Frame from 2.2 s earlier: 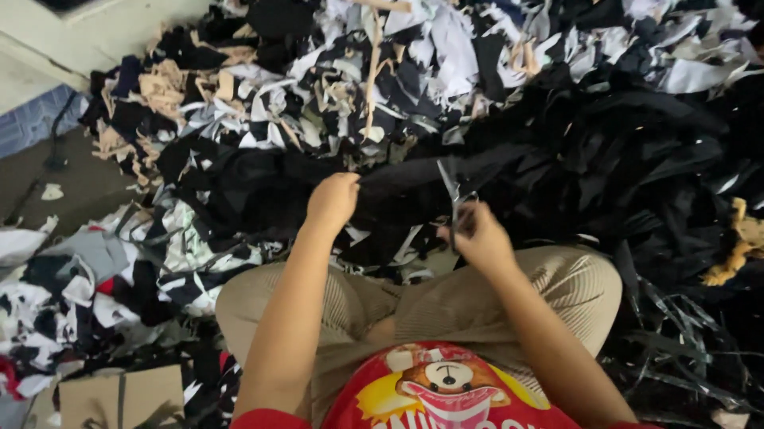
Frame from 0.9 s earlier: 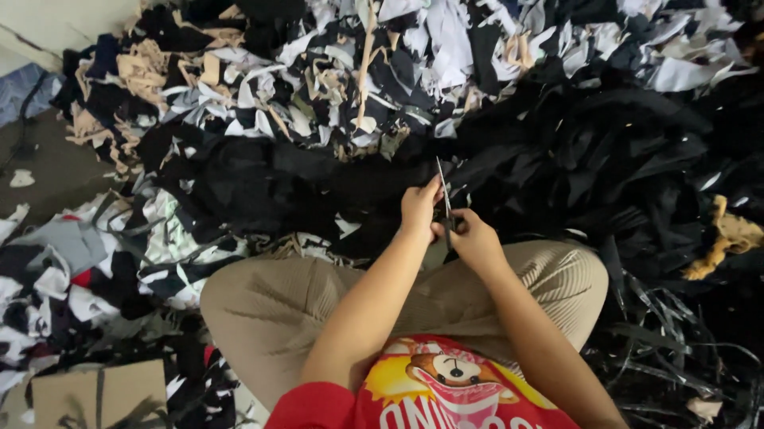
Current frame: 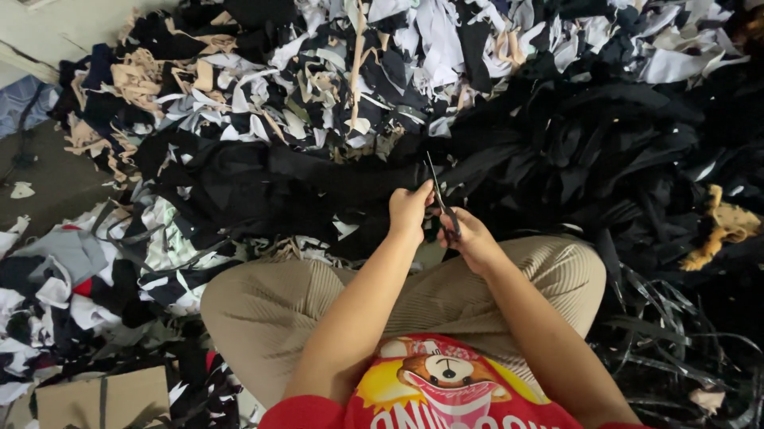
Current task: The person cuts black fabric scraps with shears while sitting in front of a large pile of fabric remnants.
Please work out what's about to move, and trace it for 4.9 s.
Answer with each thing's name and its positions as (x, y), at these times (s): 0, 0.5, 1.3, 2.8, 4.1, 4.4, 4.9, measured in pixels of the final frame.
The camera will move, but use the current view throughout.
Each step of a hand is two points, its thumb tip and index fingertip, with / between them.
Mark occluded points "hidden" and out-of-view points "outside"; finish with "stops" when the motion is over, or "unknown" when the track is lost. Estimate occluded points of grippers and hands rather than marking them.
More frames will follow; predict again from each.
black-handled metal shears: (441, 200) (441, 192) (449, 188) (462, 176) (544, 172) (521, 184) (487, 201)
large bundle of black fabric strips: (573, 150) (573, 150) (573, 150) (573, 150) (595, 142) (677, 112) (629, 139)
black fabric offcut: (389, 182) (390, 182) (392, 184) (312, 169) (267, 182) stops
left hand: (432, 183)/(428, 191) (442, 186)/(435, 197) (443, 189)/(437, 190) (342, 168)/(343, 173) (529, 94)/(533, 77) outside (384, 159)/(390, 152)
right hand: (439, 214)/(436, 216) (440, 202)/(432, 206) (454, 194)/(435, 203) (475, 183)/(451, 194) (529, 173)/(549, 164) (673, 56)/(665, 65) (481, 220)/(493, 208)

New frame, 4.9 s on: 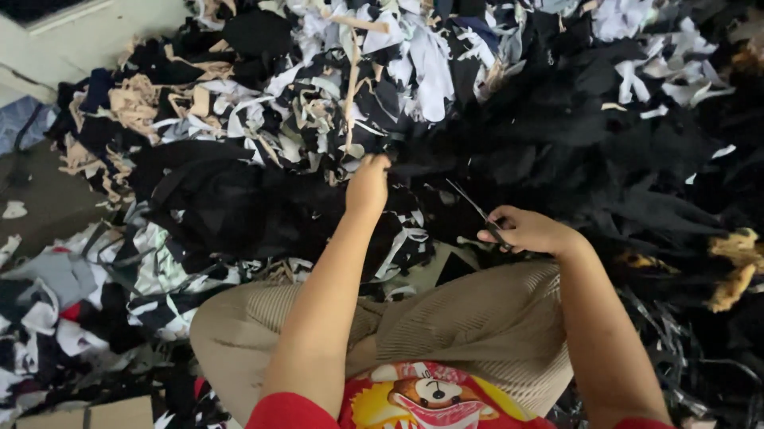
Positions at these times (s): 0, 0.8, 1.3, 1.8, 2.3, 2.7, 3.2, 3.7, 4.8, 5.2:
black-handled metal shears: (482, 217) (547, 155) (516, 173) (425, 93) (475, 177) (522, 171) (509, 148) (536, 138) (444, 224) (436, 221)
long black fabric piece: (436, 161) (475, 128) (441, 171) (445, 158) (423, 222) (431, 200) (412, 212) (448, 209) (419, 241) (425, 241)
left hand: (382, 175)/(387, 168) (420, 142)/(402, 133) (392, 179)/(370, 151) (464, 188)/(450, 188) (429, 301)/(414, 285) (425, 254)/(430, 234) (380, 257)/(378, 236) (442, 204)/(438, 192) (426, 210)/(432, 209) (437, 238)/(440, 233)
right hand: (477, 235)/(489, 223) (515, 178)/(538, 163) (483, 182)/(494, 179) (431, 116)/(425, 97) (457, 177)/(459, 182) (501, 172)/(501, 177) (465, 151)/(483, 144) (486, 154)/(513, 147) (479, 255)/(440, 233) (450, 236)/(443, 232)

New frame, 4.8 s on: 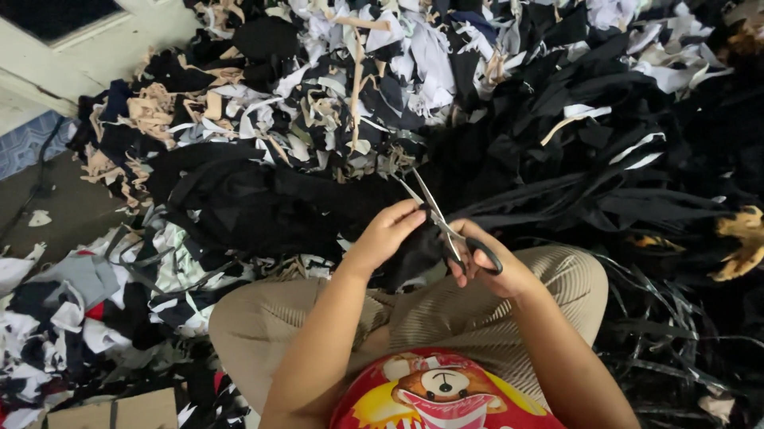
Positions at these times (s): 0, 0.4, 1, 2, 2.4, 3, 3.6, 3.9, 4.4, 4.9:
black-handled metal shears: (444, 226) (437, 224) (443, 258) (438, 238) (443, 237) (439, 242) (445, 243) (438, 242) (443, 238) (437, 235)
long black fabric piece: (420, 244) (426, 244) (387, 229) (421, 256) (422, 257) (420, 258) (420, 258) (417, 260) (417, 256) (415, 249)
left hand: (426, 214)/(432, 213) (438, 240)/(441, 236) (386, 219)/(380, 213) (431, 234)/(428, 227) (436, 236)/(425, 236) (437, 237)/(435, 224) (438, 239)/(436, 225) (436, 238)/(428, 225) (438, 235)/(429, 231) (429, 220)/(429, 212)
right hand: (479, 256)/(442, 235) (451, 238)/(444, 235) (448, 287)/(437, 274) (452, 250)/(426, 247) (472, 236)/(417, 246) (438, 283)/(434, 247) (467, 267)/(438, 245) (459, 269)/(437, 261) (473, 256)/(435, 263) (450, 259)/(441, 258)

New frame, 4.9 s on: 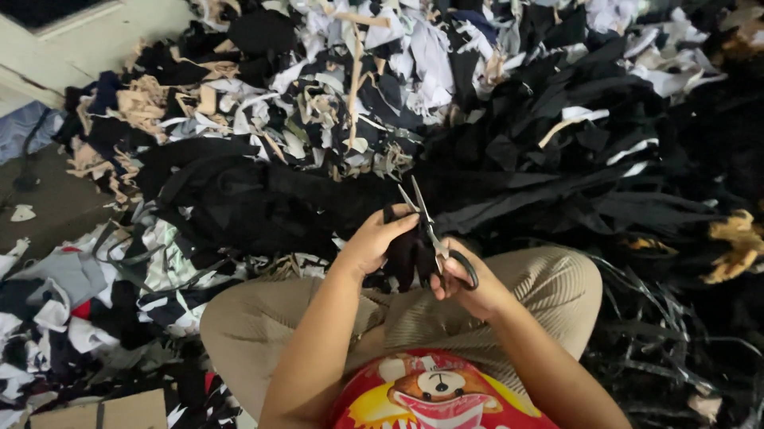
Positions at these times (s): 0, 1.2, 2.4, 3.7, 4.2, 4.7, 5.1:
black-handled metal shears: (432, 236) (451, 234) (468, 221) (492, 204) (458, 226) (436, 269) (433, 285)
long black fabric piece: (409, 250) (431, 247) (333, 207) (346, 225) (359, 212) (376, 220) (393, 226)
left hand: (424, 221)/(424, 214) (440, 236)/(443, 227) (153, 183)/(199, 176) (263, 241)/(235, 226) (284, 207)/(291, 198) (385, 219)/(382, 209) (392, 226)/(384, 217)
right hand: (444, 261)/(435, 259) (477, 258)/(436, 239) (448, 211)/(449, 220) (446, 200)/(471, 194) (431, 240)/(444, 233) (429, 280)/(432, 282) (445, 302)/(440, 294)

